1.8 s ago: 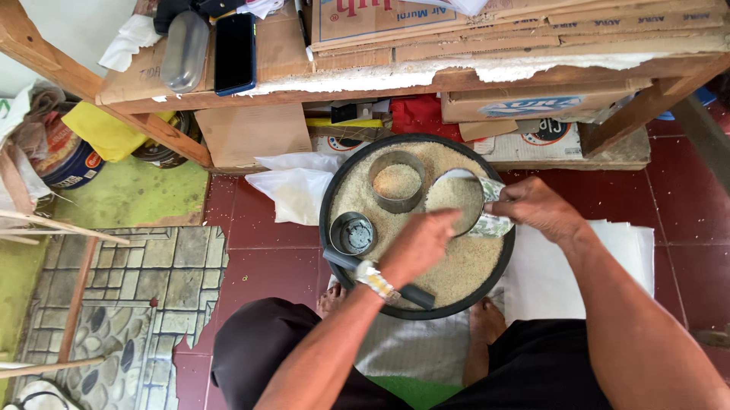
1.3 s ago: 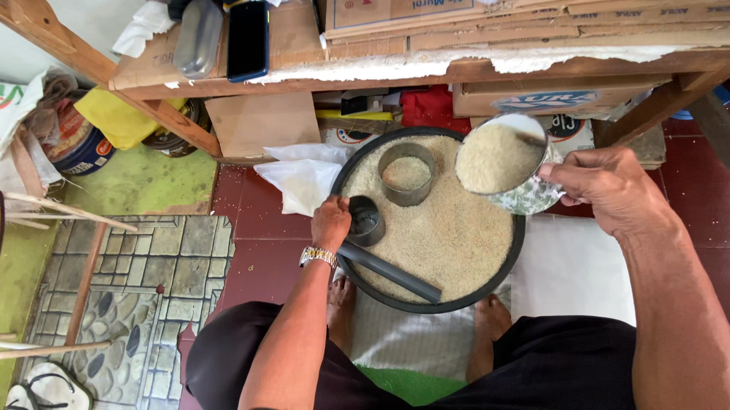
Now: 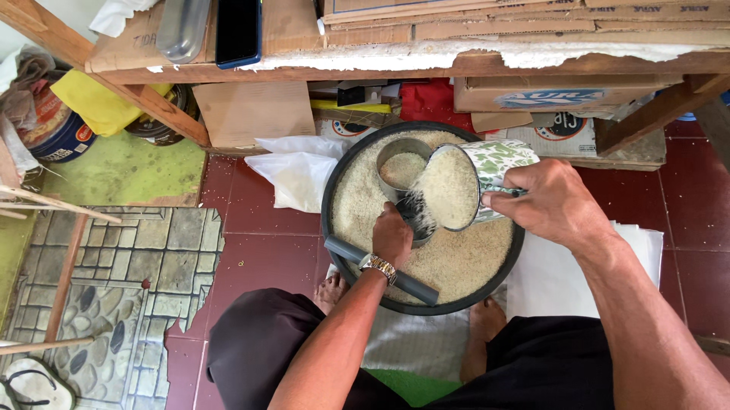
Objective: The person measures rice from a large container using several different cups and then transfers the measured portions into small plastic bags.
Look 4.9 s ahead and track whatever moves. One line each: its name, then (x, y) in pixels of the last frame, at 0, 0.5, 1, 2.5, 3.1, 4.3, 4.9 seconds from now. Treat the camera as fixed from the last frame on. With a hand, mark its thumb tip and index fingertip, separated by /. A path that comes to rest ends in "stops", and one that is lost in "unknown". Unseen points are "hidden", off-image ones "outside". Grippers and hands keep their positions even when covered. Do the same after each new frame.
green and white patterned enamel mug: (481, 182) (491, 180) (498, 182) (486, 183) (494, 185) (483, 185) (477, 184)
small dark metal measuring cup: (415, 222) (417, 227) (421, 226) (414, 237) stops
left hand: (397, 227)/(396, 217) (411, 232)/(401, 232) (413, 239)/(403, 229) (280, 179)/(278, 194) (298, 171)/(296, 192) (291, 169)/(288, 190) (291, 172)/(285, 195)
right hand: (487, 199)/(540, 200) (497, 197)/(552, 198) (503, 206)/(549, 215) (490, 211)/(533, 230) (493, 216)/(526, 229) (481, 224)/(511, 237) (476, 228)/(510, 246)

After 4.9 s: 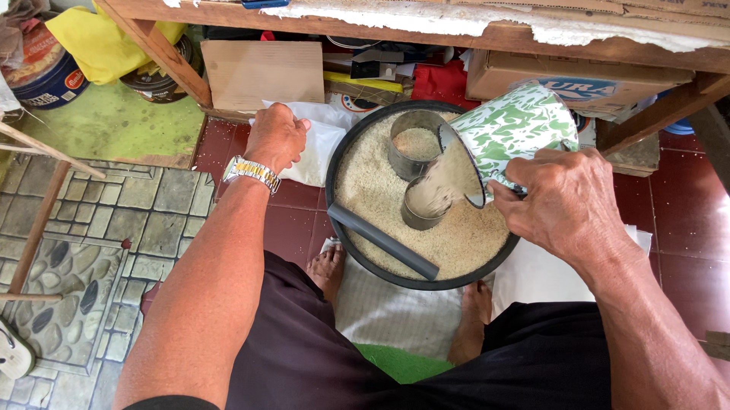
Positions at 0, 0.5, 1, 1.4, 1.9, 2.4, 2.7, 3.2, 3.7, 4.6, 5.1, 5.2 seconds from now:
green and white patterned enamel mug: (508, 137) (514, 138) (508, 136) (510, 137) (504, 137) (490, 139) (498, 140) (486, 148) (487, 153) (503, 170) stops
left hand: (308, 122)/(299, 144) (310, 121)/(300, 145) (311, 120)/(300, 146) (315, 121)/(303, 140) (316, 119)/(301, 140) (316, 120)/(299, 139) (315, 122)/(297, 138) (323, 122)/(306, 137) (332, 122)/(314, 136) (337, 128)/(327, 139) (341, 128)/(332, 139) (345, 129)/(335, 137)
right hand: (500, 183)/(534, 200) (503, 181)/(530, 190) (498, 182)/(527, 196) (494, 183)/(520, 187) (493, 187)/(519, 194) (484, 184)/(510, 200) (490, 188)/(510, 196) (479, 194)/(498, 200) (482, 199)/(502, 208) (528, 185)/(539, 203) (518, 210)/(524, 218) (458, 254)/(460, 255)

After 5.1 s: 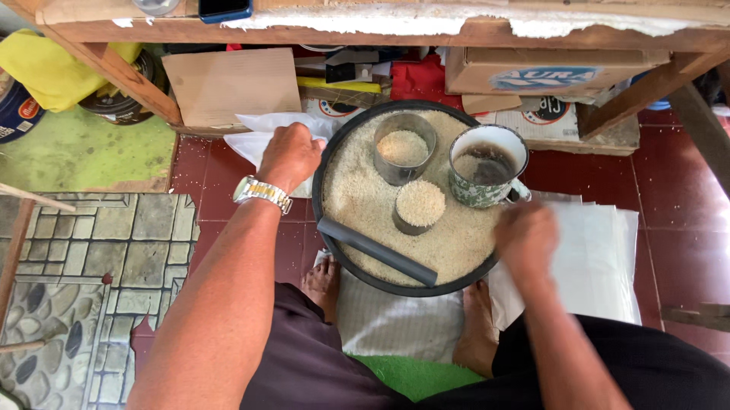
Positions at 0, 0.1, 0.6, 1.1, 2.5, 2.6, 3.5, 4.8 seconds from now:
gray plastic pipe: (376, 252) (376, 252) (371, 254) (420, 250) (444, 207) (454, 214) (455, 222) (400, 260)
left hand: (322, 146)/(313, 156) (326, 147)/(316, 154) (337, 146)/(320, 158) (361, 204)/(355, 194) (401, 190)/(393, 188) (403, 193)/(396, 190) (375, 192)/(369, 202) (388, 135)/(379, 130)
right hand: (509, 211)/(515, 218) (453, 261)/(455, 261) (410, 280)/(398, 266) (468, 277)/(457, 258) (466, 226)/(462, 207) (452, 231)/(453, 211) (456, 241)/(454, 216) (392, 235)/(438, 193)

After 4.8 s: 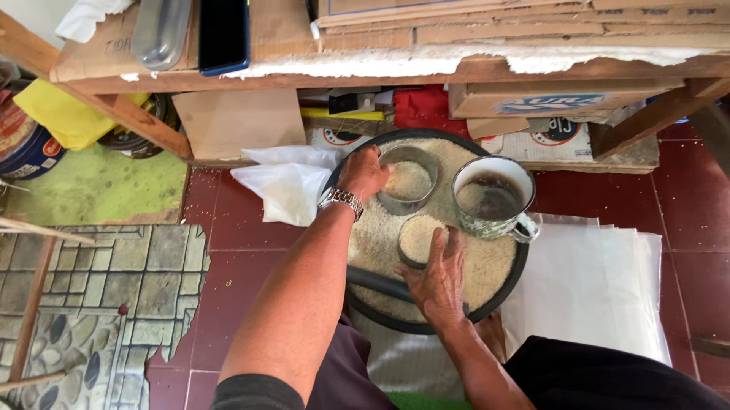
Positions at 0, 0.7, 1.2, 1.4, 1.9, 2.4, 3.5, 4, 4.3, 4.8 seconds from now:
small dark metal measuring cup: (421, 243) (444, 255) (463, 236) (458, 232) (467, 222) (473, 196) (476, 174) (483, 173) (494, 168) (491, 166)
wide metal measuring cup: (406, 180) (406, 197) (407, 218) (408, 234) (408, 234) (408, 234) (406, 212) (411, 214) stops
left hand: (388, 165)/(380, 159) (380, 190)/(384, 195) (390, 199)/(384, 202) (423, 164)/(410, 195) (453, 184)/(452, 195) (452, 128)/(470, 165) (382, 217)/(395, 192) (386, 219)/(395, 195) (364, 205)/(369, 187) (327, 198)/(333, 207)
right hand: (395, 269)/(440, 226) (419, 273)/(463, 231) (438, 259)/(488, 210) (434, 264)/(485, 200) (439, 261)/(499, 181) (500, 201)/(504, 191) (478, 171)/(478, 161) (486, 176)/(515, 144) (497, 171)/(518, 143) (489, 178)/(525, 140)

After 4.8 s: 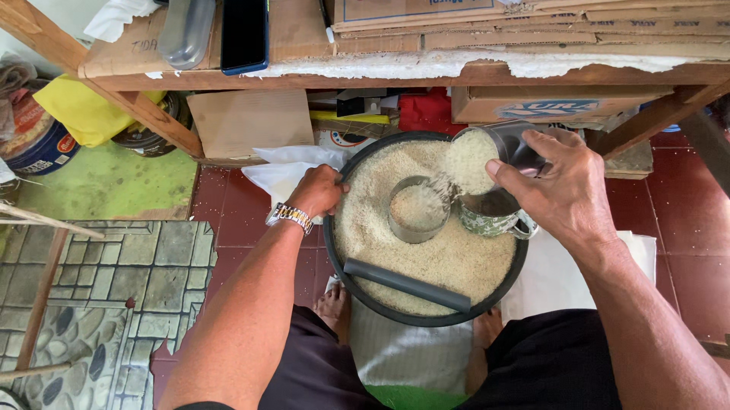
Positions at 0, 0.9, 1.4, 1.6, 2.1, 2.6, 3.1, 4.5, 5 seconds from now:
small dark metal measuring cup: (494, 159) (493, 153) (490, 152) (496, 147) (485, 149) (494, 146) (481, 147) (476, 155) (488, 146)
left hand: (336, 192)/(342, 200) (336, 181)/(327, 196) (332, 182)/(323, 197) (332, 181)/(322, 196) (328, 181)/(320, 197) (327, 181)/(318, 198) (327, 180)/(319, 198) (336, 176)/(320, 194) (333, 178)/(318, 195)
right hand: (492, 168)/(526, 135) (484, 173)/(513, 134) (478, 174)/(510, 133) (482, 169)/(514, 129) (472, 174)/(502, 133) (476, 175)/(507, 134) (466, 176)/(496, 132) (460, 192)/(488, 153) (467, 182)/(500, 147)

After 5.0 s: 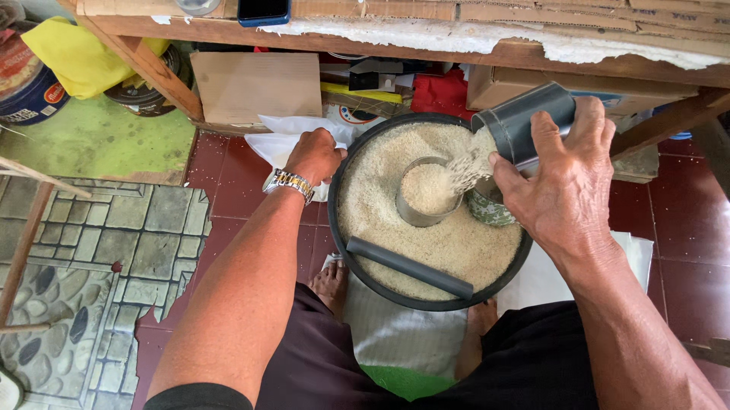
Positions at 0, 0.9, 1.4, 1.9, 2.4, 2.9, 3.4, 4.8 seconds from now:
small dark metal measuring cup: (522, 125) (504, 124) (511, 123) (500, 118) (493, 133) (481, 125) (513, 182) (496, 237)
left hand: (344, 151)/(329, 168) (335, 145)/(328, 160) (322, 139)/(321, 150) (307, 139)/(305, 150) (324, 144)/(310, 158) (343, 139)/(329, 156) (343, 143)/(326, 153) (351, 149)/(342, 160)
right hand: (494, 162)/(535, 127) (477, 161)/(517, 121) (482, 162)/(527, 118) (469, 156)/(515, 116) (471, 171)/(506, 128) (461, 170)/(493, 128) (512, 211)/(534, 157) (422, 281)/(413, 263)

